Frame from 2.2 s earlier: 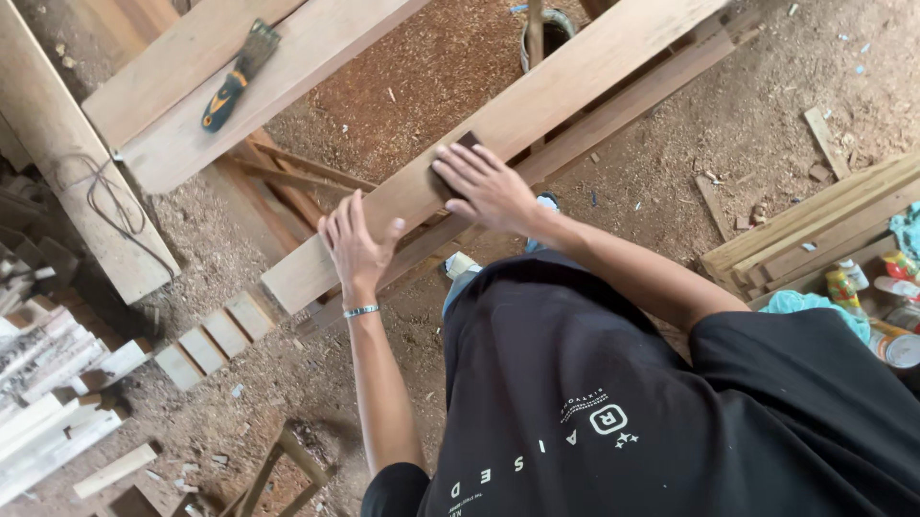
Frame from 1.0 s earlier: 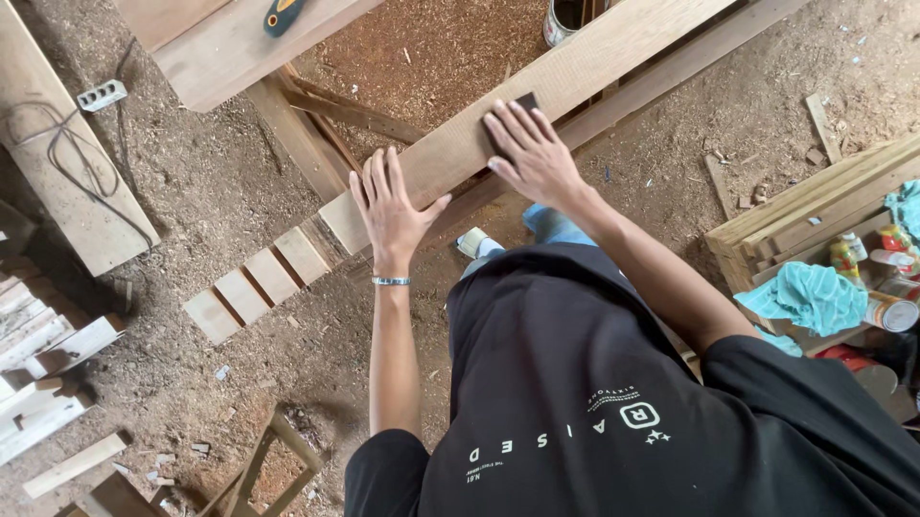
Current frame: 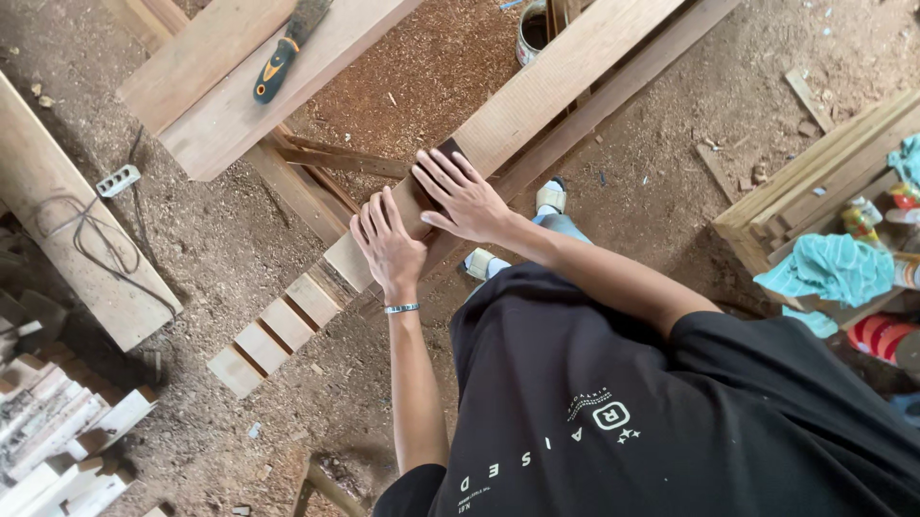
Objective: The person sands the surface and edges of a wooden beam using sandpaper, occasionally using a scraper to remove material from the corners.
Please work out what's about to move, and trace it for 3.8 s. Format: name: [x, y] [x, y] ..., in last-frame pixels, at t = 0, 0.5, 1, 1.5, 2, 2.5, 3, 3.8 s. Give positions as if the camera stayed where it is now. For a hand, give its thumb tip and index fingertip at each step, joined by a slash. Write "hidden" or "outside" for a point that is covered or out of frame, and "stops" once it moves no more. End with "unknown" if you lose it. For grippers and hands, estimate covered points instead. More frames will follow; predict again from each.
dark folded sandpaper: [440, 168] [437, 164] [447, 150] [456, 158] [464, 173] [457, 180] [444, 180] [459, 173]
left hand: [413, 238]/[382, 186] [405, 237]/[384, 186] [414, 235]/[380, 184] [429, 239]/[385, 189] [442, 235]/[387, 191] [447, 231]/[382, 190] [426, 224]/[383, 187] [444, 232]/[386, 189]
right hand: [422, 213]/[418, 163] [418, 208]/[417, 157] [421, 197]/[420, 145] [438, 195]/[433, 148] [452, 214]/[441, 170] [446, 226]/[432, 182] [431, 230]/[419, 183] [448, 216]/[433, 176]

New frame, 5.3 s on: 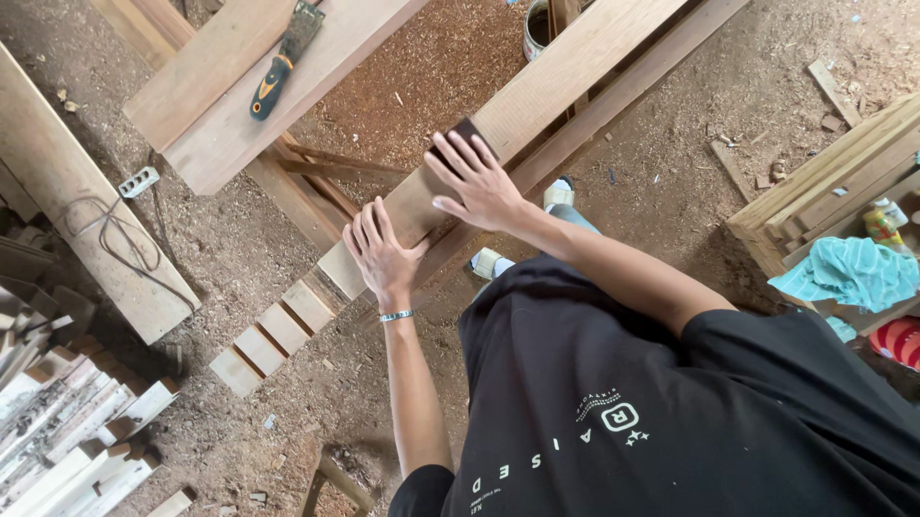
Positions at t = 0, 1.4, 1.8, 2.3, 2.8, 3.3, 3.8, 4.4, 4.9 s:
dark folded sandpaper: [461, 149] [470, 168] [427, 188] [438, 174] [438, 170] [437, 167] [447, 163] [439, 151] [469, 134]
left hand: [430, 239]/[375, 195] [438, 241]/[376, 203] [433, 242]/[373, 198] [434, 239]/[371, 198] [437, 231]/[372, 198] [417, 228]/[375, 193] [424, 233]/[377, 194] [412, 230]/[375, 189] [443, 232]/[376, 197]
right hand: [434, 199]/[429, 151] [453, 216]/[440, 172] [421, 242]/[404, 195] [421, 228]/[405, 183] [423, 225]/[409, 176] [418, 222]/[412, 169] [423, 217]/[417, 164] [416, 206]/[413, 150] [448, 182]/[444, 130]

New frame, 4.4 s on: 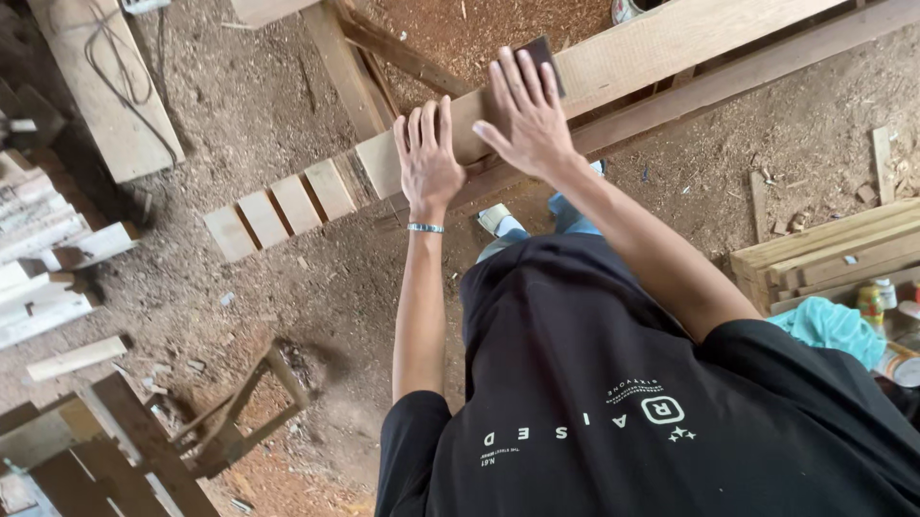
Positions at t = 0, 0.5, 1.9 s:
dark folded sandpaper: [526, 76] [565, 69] [521, 82]
left hand: [457, 156]/[441, 94] [490, 169]/[438, 104] [551, 88]/[512, 58]
right hand: [480, 127]/[498, 66] [523, 113]/[539, 55] outside

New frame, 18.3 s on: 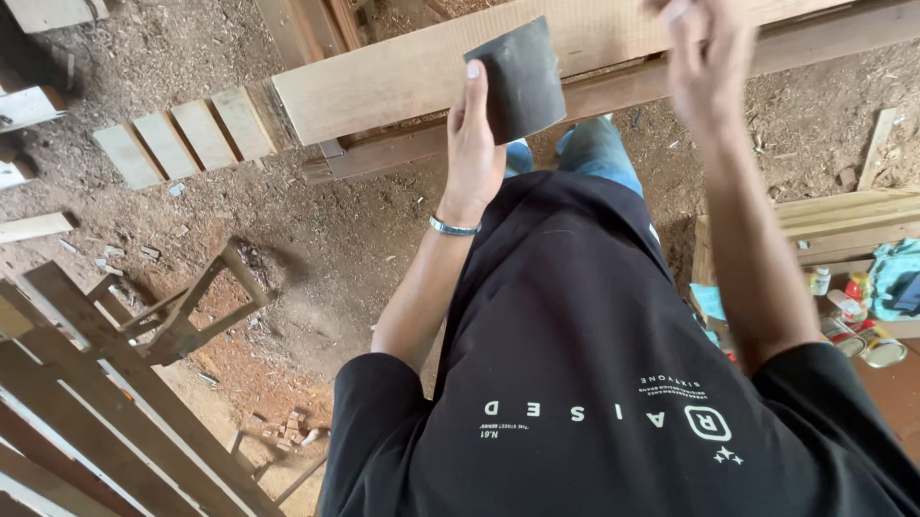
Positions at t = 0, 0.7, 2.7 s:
dark folded sandpaper: [515, 80] [770, 8] hidden
left hand: [479, 102]/[471, 65] [583, 53]/outside [562, 71]/outside
right hand: [680, 7]/[657, 7] [745, 29]/outside outside

